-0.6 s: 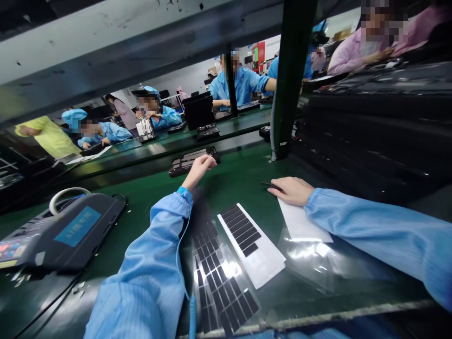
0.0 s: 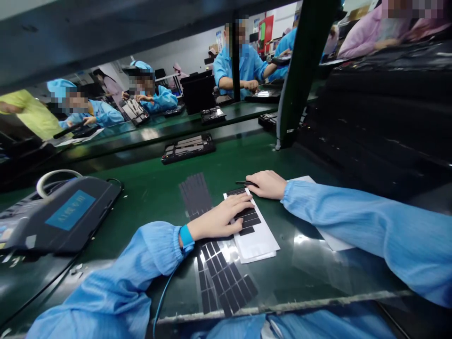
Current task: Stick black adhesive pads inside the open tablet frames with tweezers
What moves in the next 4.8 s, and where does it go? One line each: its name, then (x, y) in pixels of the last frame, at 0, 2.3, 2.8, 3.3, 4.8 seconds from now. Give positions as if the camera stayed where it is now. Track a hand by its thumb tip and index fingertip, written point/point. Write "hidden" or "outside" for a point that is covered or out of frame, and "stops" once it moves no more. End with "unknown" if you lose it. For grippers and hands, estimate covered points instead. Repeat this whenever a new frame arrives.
black tweezers: (244, 183) hidden hidden outside (258, 122)
open black tablet frame: (271, 121) (271, 121) (271, 121) (271, 121) (240, 135)
left hand: (241, 221)/(256, 208) (241, 216)/(256, 210) (241, 217)/(255, 208) (246, 214)/(253, 210) (229, 140)/(225, 140)

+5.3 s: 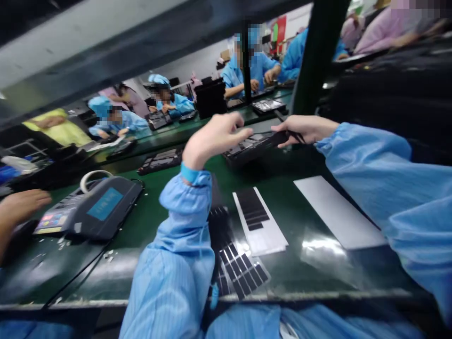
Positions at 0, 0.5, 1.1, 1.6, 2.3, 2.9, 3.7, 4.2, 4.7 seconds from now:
black tweezers: (308, 145) (413, 200) (285, 214) (280, 213) (282, 205) (307, 183) (321, 182) (247, 231) (243, 224)
open black tablet frame: (256, 144) (295, 197) stops
left hand: (255, 135)/(247, 135) (262, 220)/(260, 217) (264, 225)/(255, 215) (262, 231)/(256, 215) (262, 231)/(254, 214) (267, 209)/(270, 200) (262, 214)/(272, 216) (232, 243)/(228, 222) (235, 244)/(231, 221)

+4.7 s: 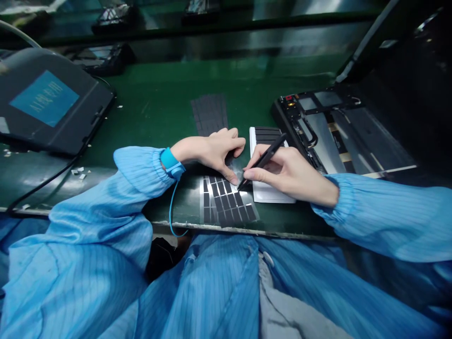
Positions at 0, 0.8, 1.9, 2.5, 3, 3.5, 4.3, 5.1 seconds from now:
black tweezers: (263, 161) (323, 98) (328, 91) (327, 93) (410, 30) (382, 65) (308, 109) (344, 129)
open black tablet frame: (339, 137) (339, 137) (339, 137) (339, 137) (354, 157) (362, 140) (193, 40) (155, 42)
left hand: (235, 182)/(234, 157) (293, 151)/(296, 141) (286, 159)/(295, 162) (294, 167)/(304, 165) (320, 119)/(294, 132) (339, 100)/(314, 114) (181, 30)/(179, 38) (290, 156)/(295, 145)
right hand: (240, 178)/(246, 176) (306, 101)/(312, 114) (311, 96)/(316, 108) (315, 90)/(320, 102) (377, 53)/(353, 84) (379, 79)/(366, 94) (314, 113)/(314, 118) (332, 137)/(341, 134)

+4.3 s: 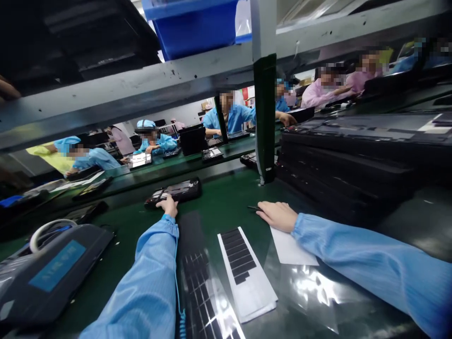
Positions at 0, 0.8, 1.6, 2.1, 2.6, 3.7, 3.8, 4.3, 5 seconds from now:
black tweezers: (254, 208) (278, 220) (335, 269) (250, 173) hidden (364, 298) (406, 313) (254, 255) (266, 232)
open black tablet frame: (174, 193) (149, 209) stops
open black tablet frame: (250, 160) (250, 160) (250, 160) (241, 169) (241, 165) (275, 252) stops
left hand: (169, 187)/(169, 188) (246, 258)/(250, 244) (244, 259)/(247, 247) (245, 259)/(248, 246) (245, 260)/(248, 245) (241, 262)/(238, 250) (242, 262)/(238, 249) (240, 277)/(240, 248) (241, 276)/(238, 246)
right hand: (258, 211)/(262, 212) (274, 227)/(280, 222) (324, 271)/(311, 254) (243, 181)/(246, 184) (243, 166)/(244, 168) (341, 298)/outside (349, 287)/(371, 325) (243, 274)/(246, 269) (246, 254)/(259, 250)

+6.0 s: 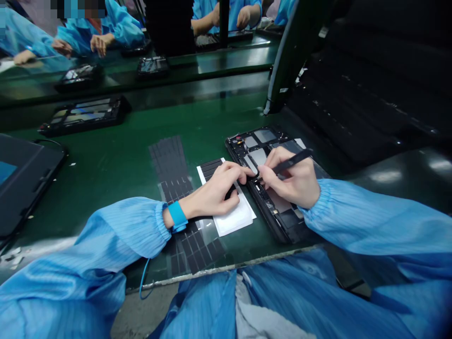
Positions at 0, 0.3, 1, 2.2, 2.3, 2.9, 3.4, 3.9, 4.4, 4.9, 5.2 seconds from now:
black tweezers: (284, 165) (307, 153) (197, 197) (252, 141) (253, 140) (254, 139) (256, 137) (256, 137) (284, 107) (293, 127) (299, 128)
open black tablet frame: (277, 184) (277, 184) (277, 184) (277, 184) (277, 184) (277, 184) (277, 184) (277, 184) (277, 184) (298, 188) (301, 183)
left hand: (231, 193)/(243, 189) (235, 195)/(247, 198) (185, 215)/(189, 207) (239, 192)/(239, 188) (238, 194)/(240, 189) (239, 197)/(244, 201) (238, 202)/(247, 208) (247, 212)/(249, 206) (258, 173)/(241, 186) (257, 160)/(230, 176) (264, 145)/(241, 153)
right hand: (259, 168)/(270, 179) (277, 153)/(286, 167) (181, 213)/(190, 212) (241, 147)/(245, 154) (243, 145)/(247, 153) (243, 145)/(250, 153) (245, 142)/(250, 148) (244, 141)/(250, 147) (266, 120)/(285, 133) (284, 116)/(293, 128) (291, 115)/(304, 123)

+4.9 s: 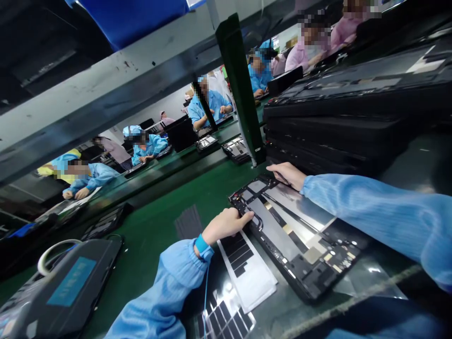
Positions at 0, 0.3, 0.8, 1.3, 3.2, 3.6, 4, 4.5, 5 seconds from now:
black tweezers: (277, 174) (282, 173) (271, 179) (270, 179) (225, 147) (243, 164) (357, 197) (257, 245) (250, 243)
open black tablet frame: (297, 231) (294, 224) (216, 203) (168, 190) (147, 204) stops
open black tablet frame: (238, 149) (238, 149) (238, 149) (238, 149) (211, 158) (221, 167) (289, 212) (264, 215) (264, 215)
left hand: (255, 212)/(238, 232) (252, 200)/(240, 209) unknown
right hand: (266, 168)/(276, 175) (271, 165)/(282, 170) (260, 176)/(272, 183) (260, 173)/(270, 183) (221, 150)/(220, 154) (236, 163)/(239, 167) (331, 208)/(343, 206) (246, 263)/(248, 257) (240, 263)/(245, 256)

